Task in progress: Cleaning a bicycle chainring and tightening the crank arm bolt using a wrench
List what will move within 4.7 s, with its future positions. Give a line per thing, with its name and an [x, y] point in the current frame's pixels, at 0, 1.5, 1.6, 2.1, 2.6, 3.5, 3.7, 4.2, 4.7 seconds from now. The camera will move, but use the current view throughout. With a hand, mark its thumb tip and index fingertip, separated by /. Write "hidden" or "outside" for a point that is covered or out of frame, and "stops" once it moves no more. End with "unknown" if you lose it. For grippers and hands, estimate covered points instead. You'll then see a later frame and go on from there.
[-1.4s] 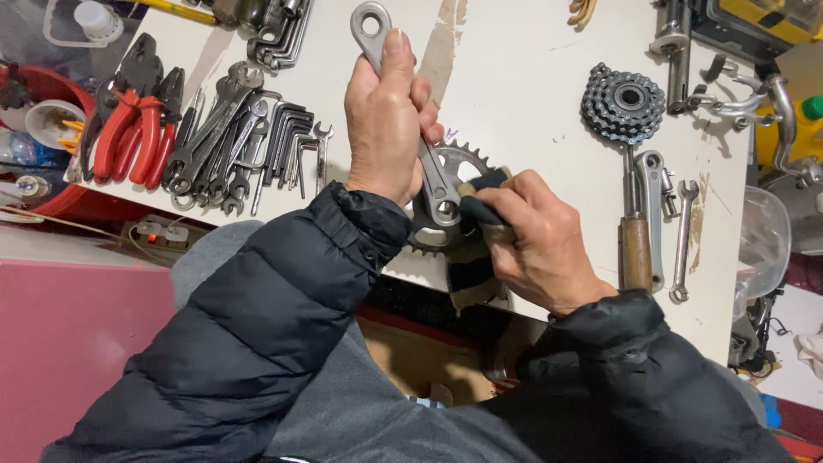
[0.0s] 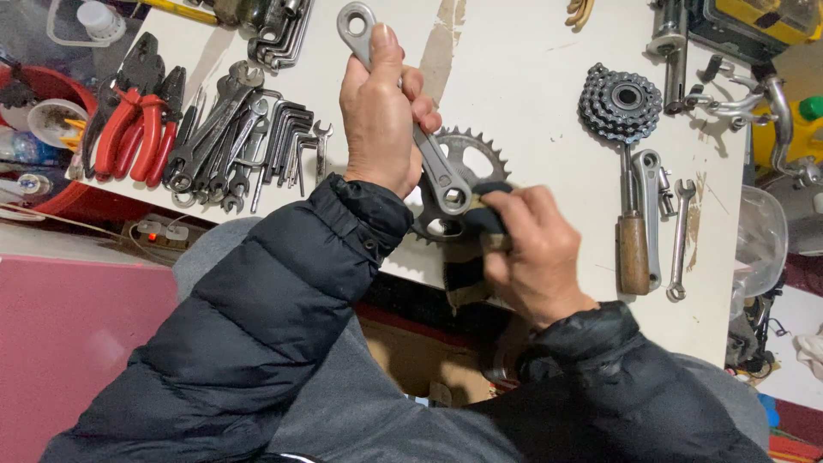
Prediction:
silver crank arm with chainring: [441, 180] [556, 173] [562, 179] [576, 188] [600, 132] [585, 153] [583, 153] [581, 153] [609, 144]
black and khaki striped rag: [473, 244] [545, 258] [548, 260] [670, 171] [608, 174] [590, 180] [585, 184] [577, 180] [591, 181]
left hand: [378, 32]/[403, 49] [454, 124]/[445, 127] [469, 152]/[460, 153] [505, 215]/[499, 234] [553, 203]/[540, 186] [543, 196]/[531, 190] [543, 198]/[531, 188] [541, 200]/[531, 191] [534, 201]/[538, 189]
right hand: [494, 224]/[488, 195] [632, 153]/[653, 126] [633, 155]/[647, 124] [705, 125]/[735, 105] [652, 144]/[655, 111] [590, 150]/[628, 133] [608, 146]/[661, 125] [623, 130]/[630, 128] [665, 119]/[634, 130]

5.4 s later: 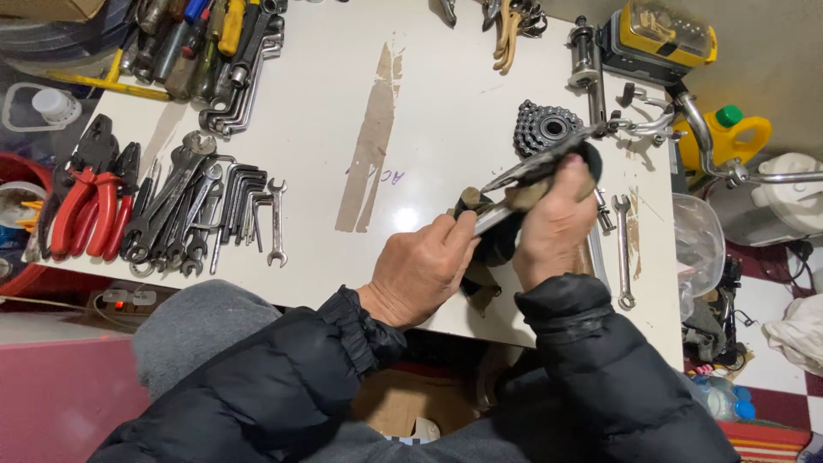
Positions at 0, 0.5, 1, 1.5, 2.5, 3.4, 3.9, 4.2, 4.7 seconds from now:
silver crank arm with chainring: [522, 176] [519, 176] [517, 181] [518, 180] [511, 168] [512, 179] [500, 170] [499, 178] [503, 163]
black and khaki striped rag: [505, 225] [503, 231] [505, 235] [505, 238] [489, 223] [502, 237] [498, 202] [493, 211] [475, 221]
left hand: [464, 234]/[470, 221] [468, 234]/[467, 224] [466, 237]/[465, 229] [464, 237]/[463, 224] [467, 233]/[464, 210] [465, 235]/[462, 214] [460, 232]/[457, 208] [469, 233]/[463, 215] [455, 231]/[446, 235]
right hand: [581, 164]/[550, 175] [578, 165]/[545, 171] [567, 156]/[527, 163] [565, 160]/[527, 152] [529, 172]/[537, 161] [561, 167]/[533, 156] [499, 184]/[522, 154] [516, 172]/[531, 164] [486, 190]/[461, 210]

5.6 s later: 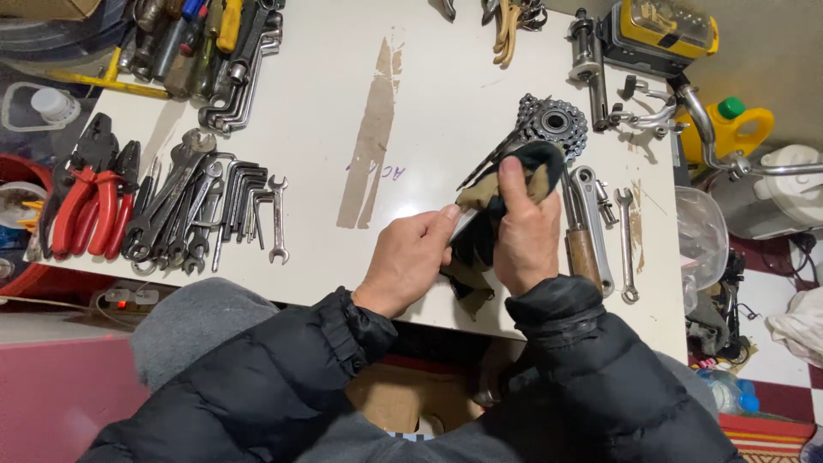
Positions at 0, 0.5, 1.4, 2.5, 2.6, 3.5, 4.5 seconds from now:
silver crank arm with chainring: [496, 158] [483, 132] [478, 150] [478, 150] [475, 150] [473, 151] [481, 154]
black and khaki striped rag: [486, 212] [467, 200] [480, 209] [473, 218] [472, 218] [463, 219] [484, 214]
left hand: [450, 209]/[457, 246] [433, 207]/[451, 240] [443, 201]/[453, 245] [445, 205]/[453, 229] [444, 202]/[454, 229] [439, 205]/[448, 235] [448, 209]/[456, 233]
right hand: [509, 160]/[501, 167] [476, 180]/[494, 144] [496, 171]/[507, 142] [498, 179]/[494, 158] [499, 176]/[493, 155] [471, 215]/[463, 192] [515, 164]/[517, 144]

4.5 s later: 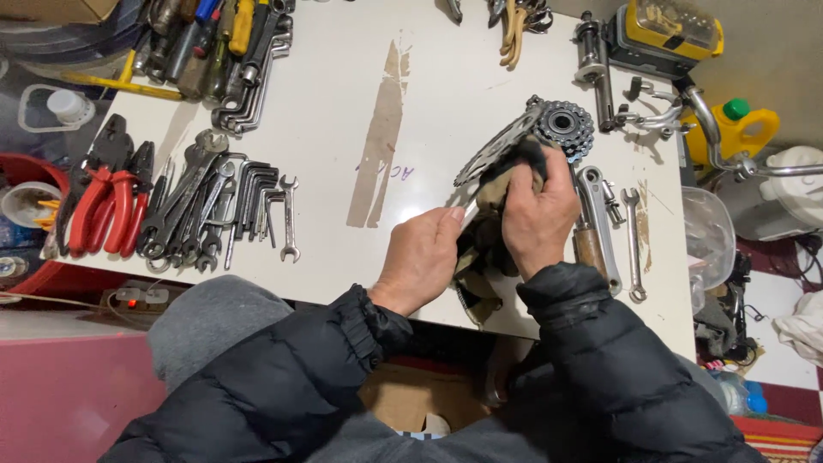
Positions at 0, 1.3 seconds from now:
left hand: [455, 210]/[462, 235] [477, 221]/[471, 227]
right hand: [521, 167]/[523, 147] [540, 154]/[529, 153]

